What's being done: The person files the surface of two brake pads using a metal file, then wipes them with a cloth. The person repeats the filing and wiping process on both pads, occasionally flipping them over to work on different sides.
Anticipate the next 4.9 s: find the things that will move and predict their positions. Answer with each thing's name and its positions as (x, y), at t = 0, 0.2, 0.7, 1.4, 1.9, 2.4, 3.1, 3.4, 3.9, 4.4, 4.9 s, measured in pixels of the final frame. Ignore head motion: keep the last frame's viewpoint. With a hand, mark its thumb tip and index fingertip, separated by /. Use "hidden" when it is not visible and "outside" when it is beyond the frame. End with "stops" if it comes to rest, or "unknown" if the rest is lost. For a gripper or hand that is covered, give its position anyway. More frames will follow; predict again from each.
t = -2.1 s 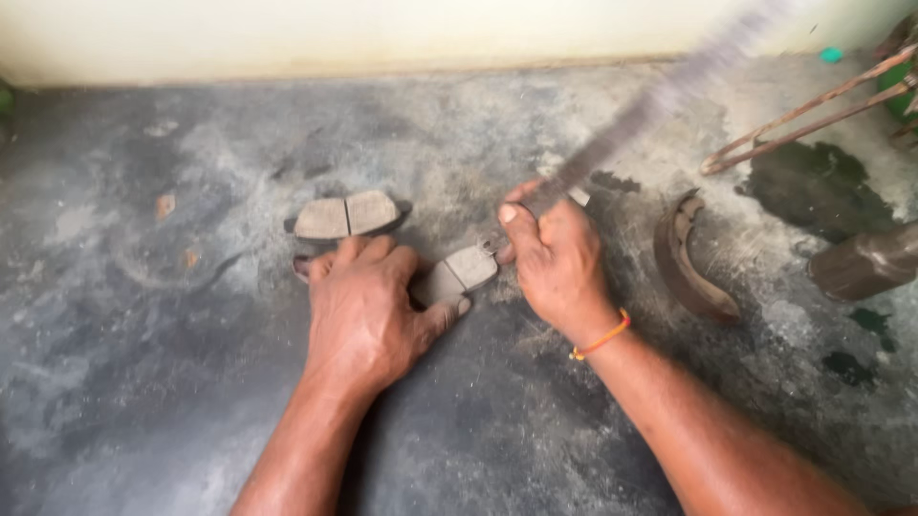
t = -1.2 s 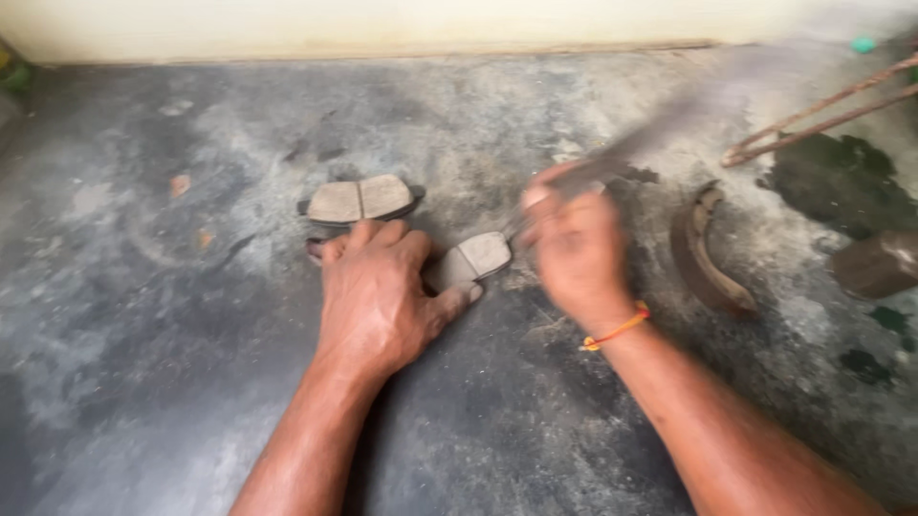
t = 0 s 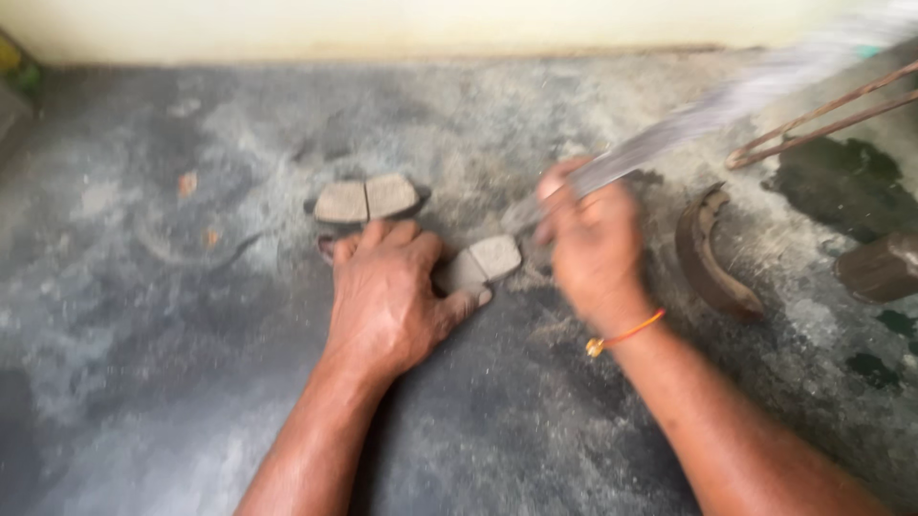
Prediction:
long flat metal blade (file): (681, 129) (628, 114) (624, 128) (649, 121) (674, 133) (632, 126) (656, 134) (636, 137) (653, 132) (648, 135) (634, 139)
grey brake pad: (476, 264) (473, 266) (473, 268) (464, 251) (457, 249) stops
dirty purplish cloth: (324, 248) (322, 252) (322, 252) (310, 254) (308, 256) stops
left hand: (481, 300)/(445, 263) (481, 307)/(441, 267) (476, 308)/(449, 257) (452, 269)/(439, 217) (465, 278)/(449, 231) (446, 269)/(452, 239) stops
right hand: (543, 180)/(541, 179) (512, 210)/(510, 210) (505, 204)/(507, 208) (523, 203)/(513, 207) (547, 180)/(537, 184) (525, 213)/(523, 219) (542, 188)/(532, 188) (532, 189)/(524, 196) (539, 182)/(531, 190) (538, 191)/(529, 190) (523, 200)/(514, 211)

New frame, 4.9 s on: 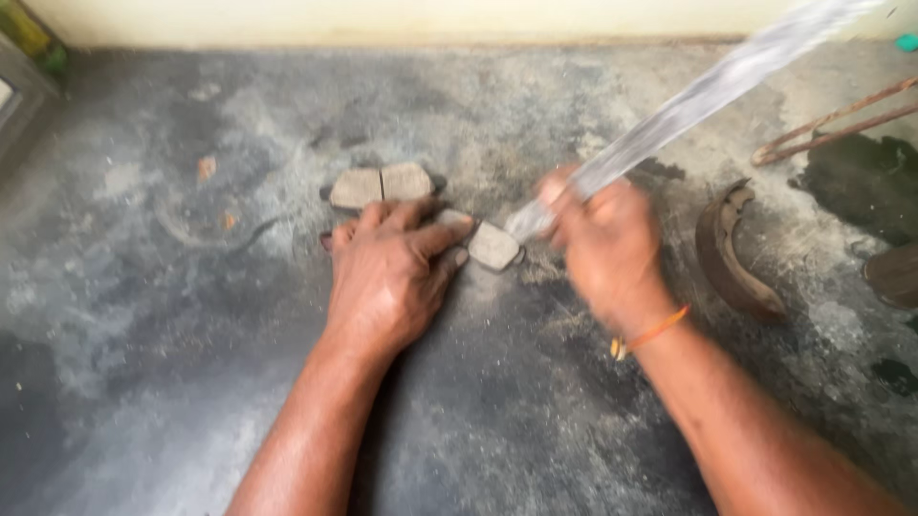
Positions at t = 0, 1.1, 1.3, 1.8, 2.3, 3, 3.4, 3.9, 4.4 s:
long flat metal blade (file): (667, 125) (654, 130) (612, 129) (696, 124) (680, 122) (712, 114) (718, 105) (653, 116) (654, 113)
left hand: (464, 255)/(468, 225) (466, 255)/(466, 222) (467, 256)/(469, 223) (468, 257)/(470, 224) (468, 249)/(470, 219) (476, 264)/(473, 229) (480, 265)/(470, 227) stops
right hand: (547, 186)/(537, 197) (534, 192)/(525, 198) (502, 234)/(502, 237) (560, 174)/(552, 183) (563, 174)/(556, 182) (578, 161)/(567, 176) (587, 151)/(576, 159) (538, 184)/(534, 193) (525, 210)/(520, 217)

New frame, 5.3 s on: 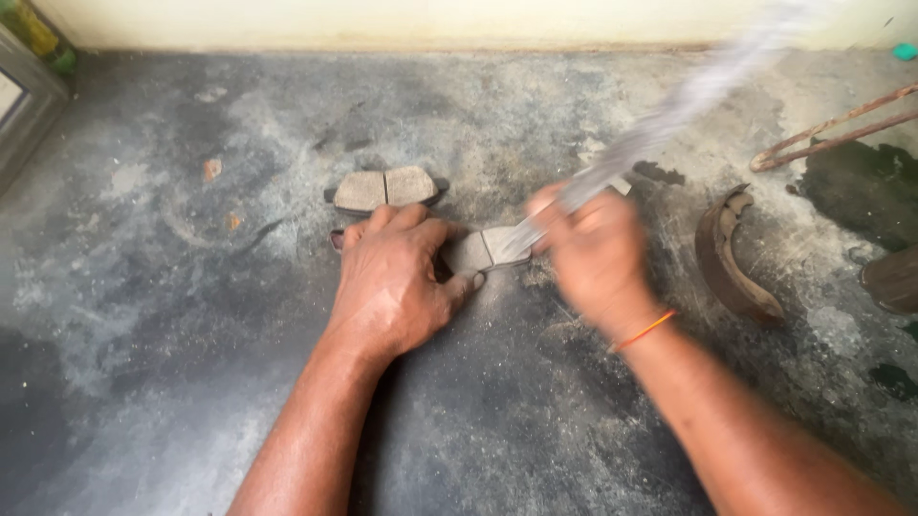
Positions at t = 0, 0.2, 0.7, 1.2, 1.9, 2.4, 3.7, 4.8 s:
long flat metal blade (file): (645, 132) (691, 127) (718, 129) (724, 126) (715, 137) (725, 127) (769, 121) (591, 79)
left hand: (478, 286)/(457, 238) (480, 286)/(453, 244) (482, 291)/(456, 243) (482, 286)/(456, 242) (493, 297)/(464, 245) (494, 303)/(467, 247) (493, 297)/(453, 256) (493, 301)/(456, 261)
right hand: (537, 201)/(534, 208) (568, 176)/(561, 181) (588, 163)/(574, 167) (589, 167)/(582, 166) (586, 170)/(575, 171) (586, 162)/(576, 161) (600, 158)/(600, 217) (509, 190)/(537, 230)

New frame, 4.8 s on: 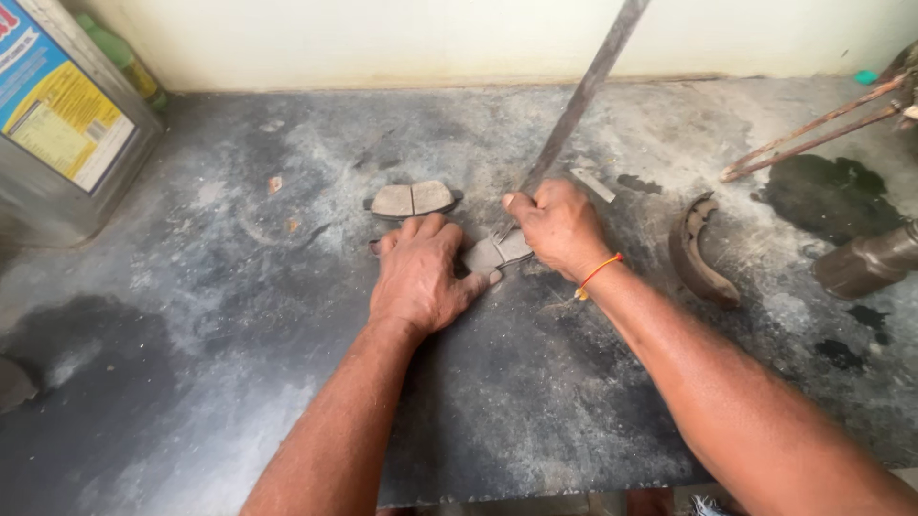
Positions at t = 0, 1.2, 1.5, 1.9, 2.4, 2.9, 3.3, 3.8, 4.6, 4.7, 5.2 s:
long flat metal blade (file): (577, 106) (579, 113) (617, 117) (611, 127) (714, 160) (609, 126) (529, 129) (530, 129) (551, 122) (569, 126) (520, 171)
grey brake pad: (498, 251) (498, 251) (498, 254) (494, 250) (497, 253) (523, 231) hidden hidden hidden hidden hidden
dirty purplish cloth: (374, 247) (375, 250) (376, 252) (373, 249) (441, 250) (514, 224) (515, 245) (500, 227) (450, 257) (457, 255) (459, 264)
left hand: (499, 284)/(470, 253) (496, 283)/(470, 249) (498, 286)/(470, 254) (499, 285)/(468, 254) (468, 258)/(440, 208) (523, 215)/(516, 204) (511, 246)/(503, 224) (493, 220)/(482, 213) (446, 286)/(446, 241) (455, 287)/(451, 245) (464, 285)/(466, 247)
right hand: (514, 196)/(538, 229) (511, 188)/(539, 224) (513, 191)/(539, 230) (528, 198)/(559, 235) (578, 192)/(566, 208) (565, 196)/(558, 189) (536, 212)/(537, 211) (531, 210)/(537, 211) (544, 204)/(543, 199) (551, 195)/(561, 174) (490, 266)/(479, 236)

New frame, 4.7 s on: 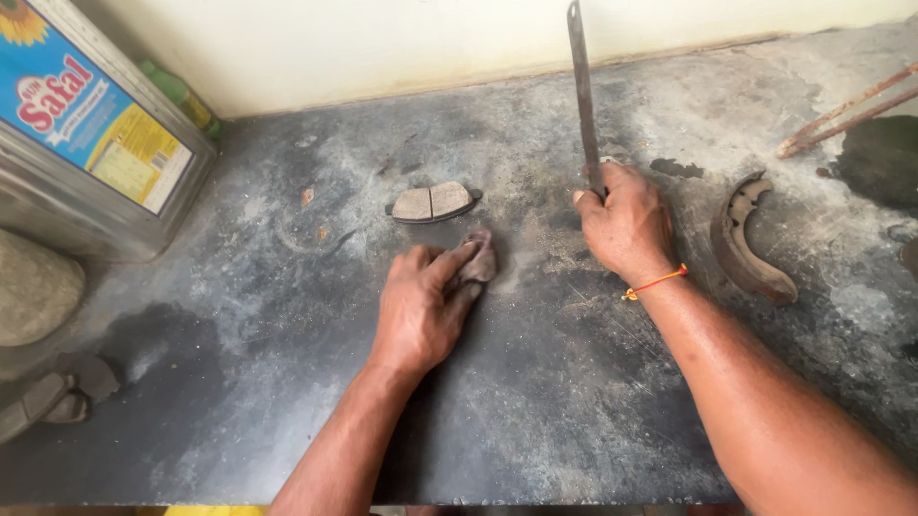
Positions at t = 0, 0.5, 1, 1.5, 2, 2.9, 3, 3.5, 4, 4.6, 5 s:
long flat metal blade (file): (587, 118) (525, 172) stops
grey brake pad: hidden hidden (504, 218) (487, 257) (486, 241) (507, 219) (506, 215) (498, 229) (484, 255) (494, 233) (474, 250)
dirty purplish cloth: (478, 258) (479, 267) (385, 206) (472, 221) (396, 207) (429, 219) (453, 220) (430, 224) (452, 214) (459, 224) (397, 223)
left hand: (477, 290)/(471, 247) (484, 288)/(485, 249) (403, 217)/(395, 192) (474, 232)/(462, 195) (380, 208)/(395, 196) (396, 207)/(420, 185) (424, 219)/(434, 183) (415, 229)/(419, 179) (448, 227)/(443, 176) (461, 240)/(435, 195) (400, 205)/(420, 211)
right hand: (577, 191)/(589, 167) (513, 268)/(501, 237) (531, 233)/(521, 203) (490, 277)/(482, 248) (512, 258)/(499, 231) (539, 234)/(527, 207) (539, 231)/(522, 205) (527, 236)/(501, 218) (500, 261)/(481, 232) (501, 257)/(493, 227) (498, 270)/(486, 238)

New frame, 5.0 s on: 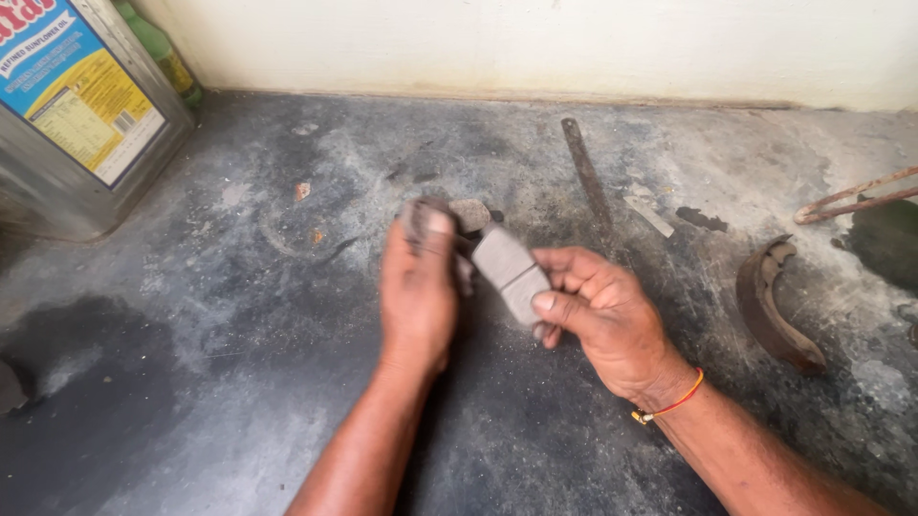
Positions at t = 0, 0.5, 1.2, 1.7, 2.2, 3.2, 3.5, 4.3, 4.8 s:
grey brake pad: (514, 275) (528, 253) (532, 280) (481, 259) (522, 257) (400, 232) (342, 224) (355, 239) (431, 261)
dirty purplish cloth: (429, 234) (517, 324) (589, 241) (515, 360) (531, 304) (516, 339) (444, 312) (474, 325) (362, 362)
left hand: (440, 214)/(453, 224) (506, 250)/(520, 243) (506, 255)/(538, 256) (452, 239)/(491, 233) (443, 242)/(514, 246) (299, 195)/(404, 180) (194, 210)/(336, 165) (214, 205)/(368, 182) (359, 218)/(448, 215)
right hand: (541, 300)/(526, 262) (545, 286)/(537, 241) (613, 247)/(608, 204) (511, 358)/(496, 338) (520, 319)/(519, 277) (505, 368)/(500, 333) (448, 298)/(442, 288) (482, 339)/(497, 289) (587, 255)/(619, 238)

